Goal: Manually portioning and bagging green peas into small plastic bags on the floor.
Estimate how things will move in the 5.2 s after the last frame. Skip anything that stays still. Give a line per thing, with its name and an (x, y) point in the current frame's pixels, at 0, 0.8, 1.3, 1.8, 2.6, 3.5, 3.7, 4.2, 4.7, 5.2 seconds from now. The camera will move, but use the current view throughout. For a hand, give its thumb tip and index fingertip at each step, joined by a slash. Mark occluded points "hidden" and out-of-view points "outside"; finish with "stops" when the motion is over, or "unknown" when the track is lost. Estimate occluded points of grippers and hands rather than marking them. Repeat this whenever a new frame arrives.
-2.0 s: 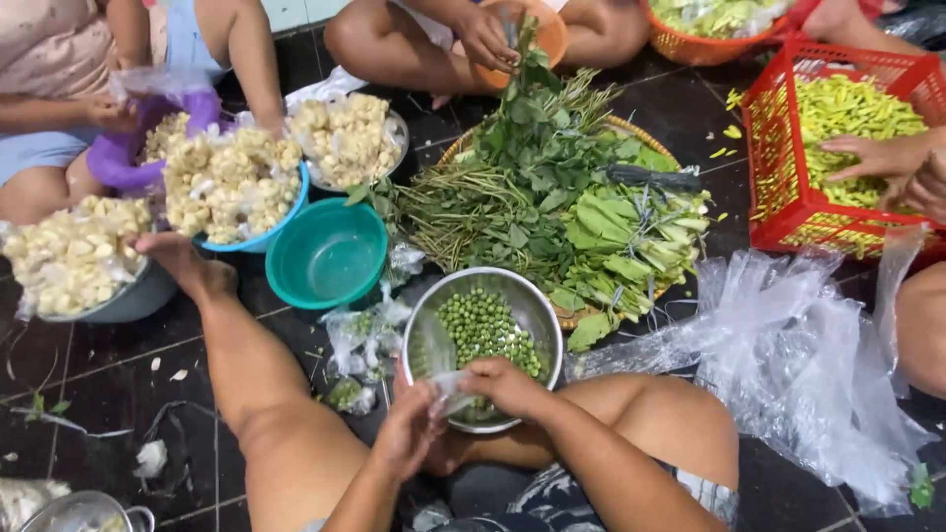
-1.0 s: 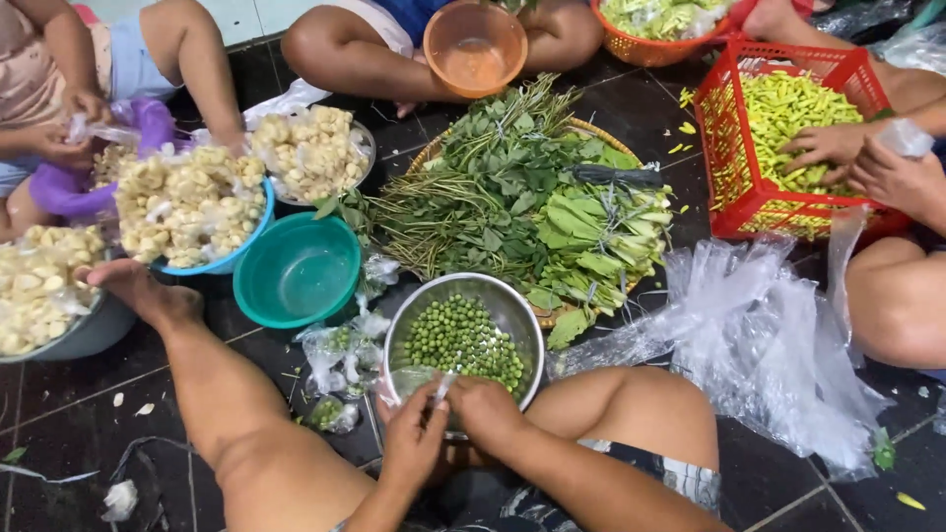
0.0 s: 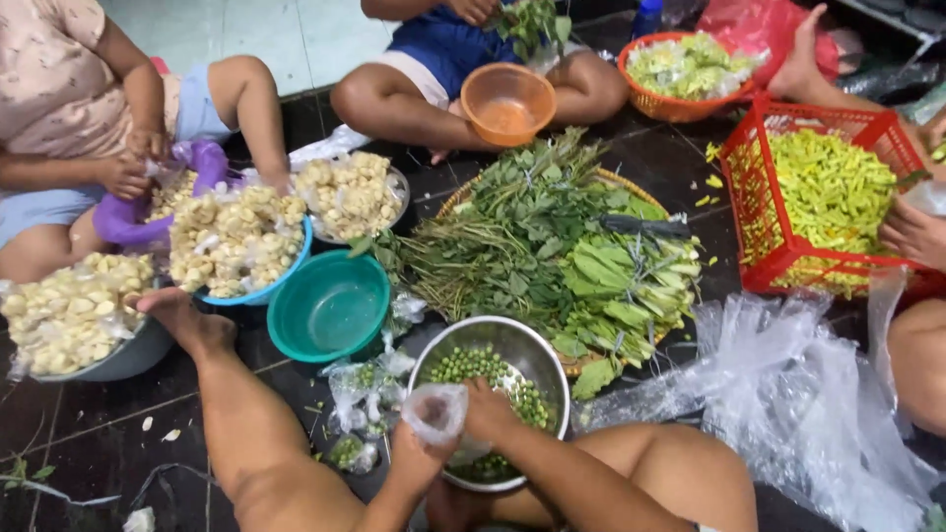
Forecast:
small clear plastic bag: (436, 415) (482, 408) (465, 407) (473, 408) (441, 422) (432, 429) (381, 451) (424, 441) (410, 416) (421, 410)
left hand: (455, 435)/(443, 401) (503, 435)/(488, 399) (500, 426)/(476, 387) (495, 435)/(465, 376) (435, 427)/(446, 415) (383, 456)/(381, 442) (333, 415)/(336, 396) (406, 444)/(414, 415) (416, 428)/(423, 422) (434, 435)/(430, 436)
right hand: (456, 418)/(455, 395) (475, 360)/(483, 340) (464, 408)/(466, 399) (483, 367)/(472, 359) (453, 416)/(443, 411) (469, 434)/(467, 433) (419, 493)/(401, 499) (436, 439)/(428, 432) (424, 443)/(428, 425) (435, 420)/(438, 411)

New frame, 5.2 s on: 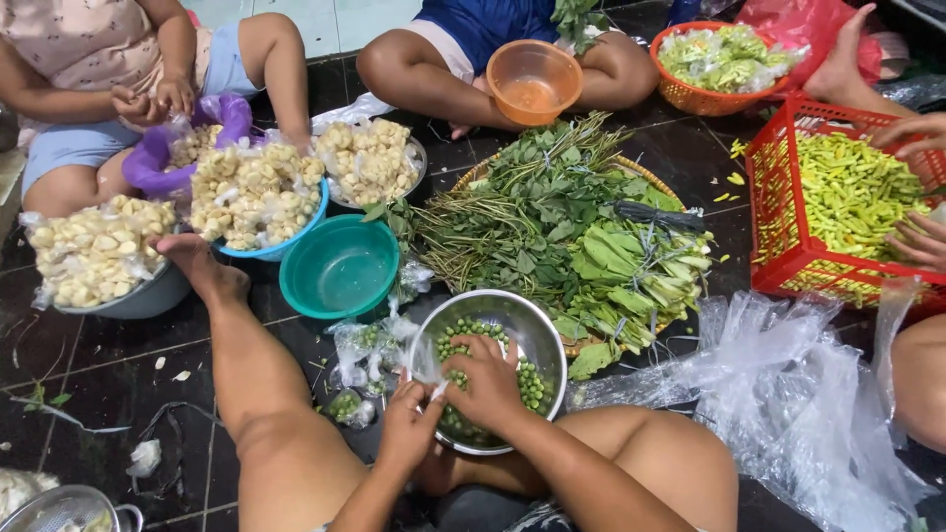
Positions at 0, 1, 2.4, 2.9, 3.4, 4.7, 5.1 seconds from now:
small clear plastic bag: (430, 377) (413, 389) hidden (373, 384) stops
bundle of light green leafy vegetables: (612, 321) (612, 321) (601, 306) (615, 303) (625, 340) (598, 304) (598, 298)
left hand: (440, 401)/(437, 402) (417, 406)/(386, 371) (434, 397)/(414, 362) (434, 413)/(424, 387) (433, 416)/(425, 391) (373, 437)/(352, 413) (400, 494)/(376, 491)
right hand: (443, 386)/(447, 378) (426, 403)/(429, 401) (586, 327)/(607, 317) (661, 304)/(656, 303) (722, 295)/(728, 281) (638, 312)/(643, 293) (627, 359)/(640, 348)

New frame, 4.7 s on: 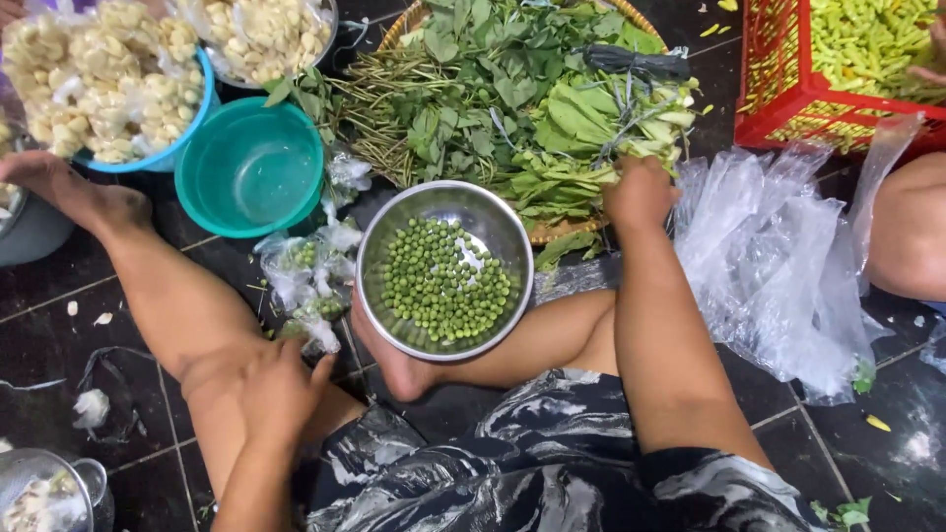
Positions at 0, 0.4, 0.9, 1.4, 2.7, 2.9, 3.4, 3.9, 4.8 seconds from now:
bunch of grey string ties: hidden hidden (666, 226) (666, 226) (666, 226) (666, 226) (666, 226) (666, 226) (646, 221)
left hand: (328, 363)/(301, 341) (370, 409)/(346, 407) (401, 415)/(380, 401) (401, 414)/(383, 401) (402, 411)/(387, 397) (405, 409)/(390, 398) (406, 405)/(394, 394) stops
right hand: (611, 189)/(618, 166) (599, 240)/(613, 225) (725, 168)/(717, 168) (633, 187)/(666, 171) (626, 129)/(626, 114) (680, 195)/(686, 180) (580, 226)/(580, 222) (596, 222)/(591, 220) (638, 183)/(636, 170)

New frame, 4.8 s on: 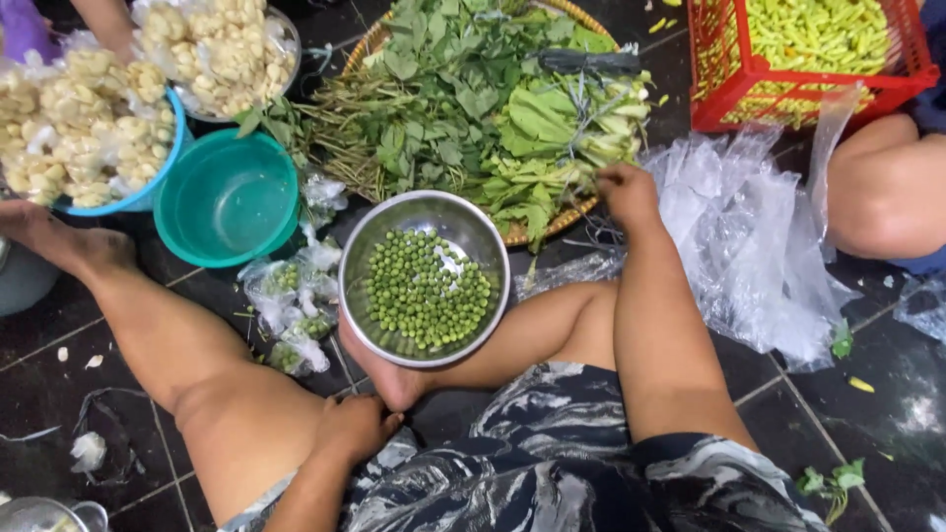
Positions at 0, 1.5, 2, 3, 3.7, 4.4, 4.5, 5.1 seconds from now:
small clear plastic bag: hidden hidden hidden hidden hidden (355, 234) (315, 302) (326, 352)
bunch of grey string ties: (606, 222) (348, 377) (314, 411) (220, 228) stops
left hand: (395, 420)/(381, 417) (381, 365)/(381, 342) (334, 365)/(334, 338) (200, 265)/(170, 263) (233, 343)/(220, 333) (278, 348)/(299, 302) (271, 338)/(277, 305) (321, 395)/(327, 386)
right hand: (602, 187)/(600, 174) (380, 390)/(371, 393) (353, 437)/(330, 402) (385, 360)/(376, 349) (675, 234)/(703, 239) (396, 259)/(392, 255) (351, 329)/(350, 324) (367, 343)/(365, 330)

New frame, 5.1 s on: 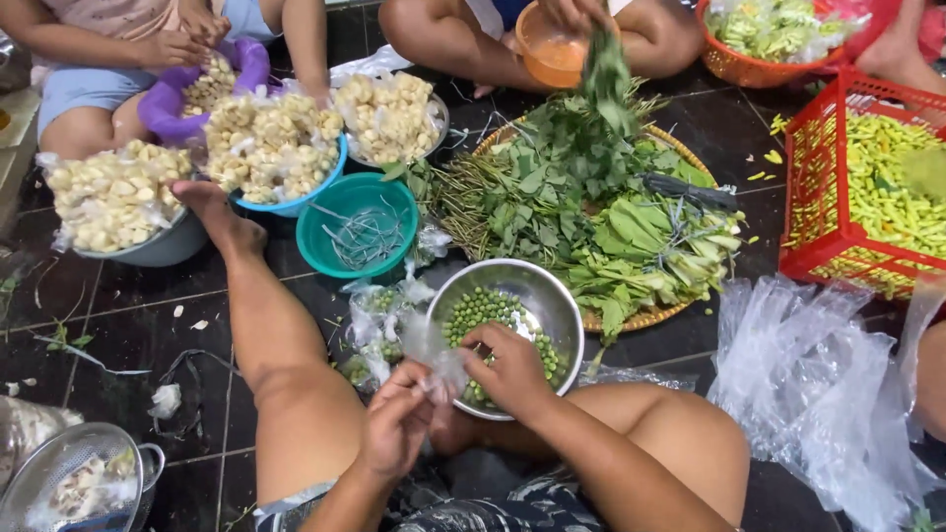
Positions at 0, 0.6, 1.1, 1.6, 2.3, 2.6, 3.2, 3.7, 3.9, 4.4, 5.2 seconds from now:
small clear plastic bag: (432, 355) (443, 337) (439, 363) (417, 342) (445, 372) (481, 379) (473, 337) (501, 348) (498, 345) stops
left hand: (418, 390)/(426, 384) (447, 388)/(435, 363) (443, 397)/(430, 355) (424, 368)/(423, 357) (423, 395)/(437, 337) (472, 389)/(477, 338) (484, 362)/(463, 305) (518, 370)/(499, 322) (514, 366)/(495, 325) (510, 362)/(484, 306) (505, 360)/(502, 335)
right hand: (466, 356)/(467, 345) (469, 357)/(456, 352) (467, 354)/(460, 360) (450, 383)/(432, 367) (472, 338)/(468, 328) (476, 368)/(482, 332) (501, 319)/(494, 309) (506, 304)/(507, 294) (505, 315)/(499, 309) (515, 319)/(502, 334) (508, 317)/(506, 308)

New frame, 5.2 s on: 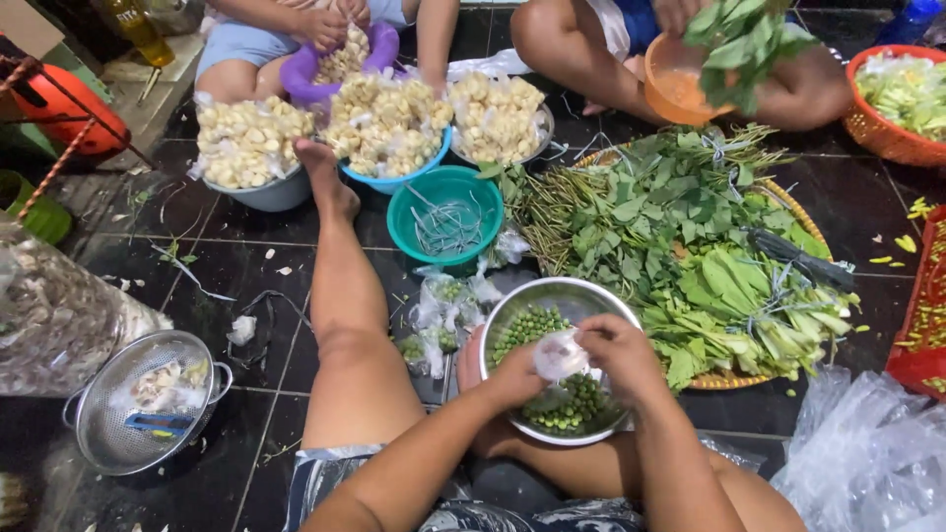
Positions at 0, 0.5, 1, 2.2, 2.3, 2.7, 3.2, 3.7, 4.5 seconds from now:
small clear plastic bag: (559, 358) (561, 350) (537, 363) (504, 391) (509, 379) (499, 347) (484, 347) (481, 350) (495, 354)
left hand: (562, 379)/(564, 354) (537, 365)/(539, 350) (530, 374)/(528, 365) (494, 393)/(502, 392) (490, 376)/(505, 368) (479, 350)/(489, 339) (456, 368)/(470, 357) (457, 351)/(470, 335) (476, 360)/(489, 334)
right hand: (578, 338)/(578, 329) (601, 335)/(606, 319) (555, 363)/(555, 359) (529, 375)/(525, 376) (528, 373)/(527, 370) (500, 378)/(514, 365) (509, 358)/(511, 340) (505, 357)/(506, 347) (504, 376)/(500, 368)

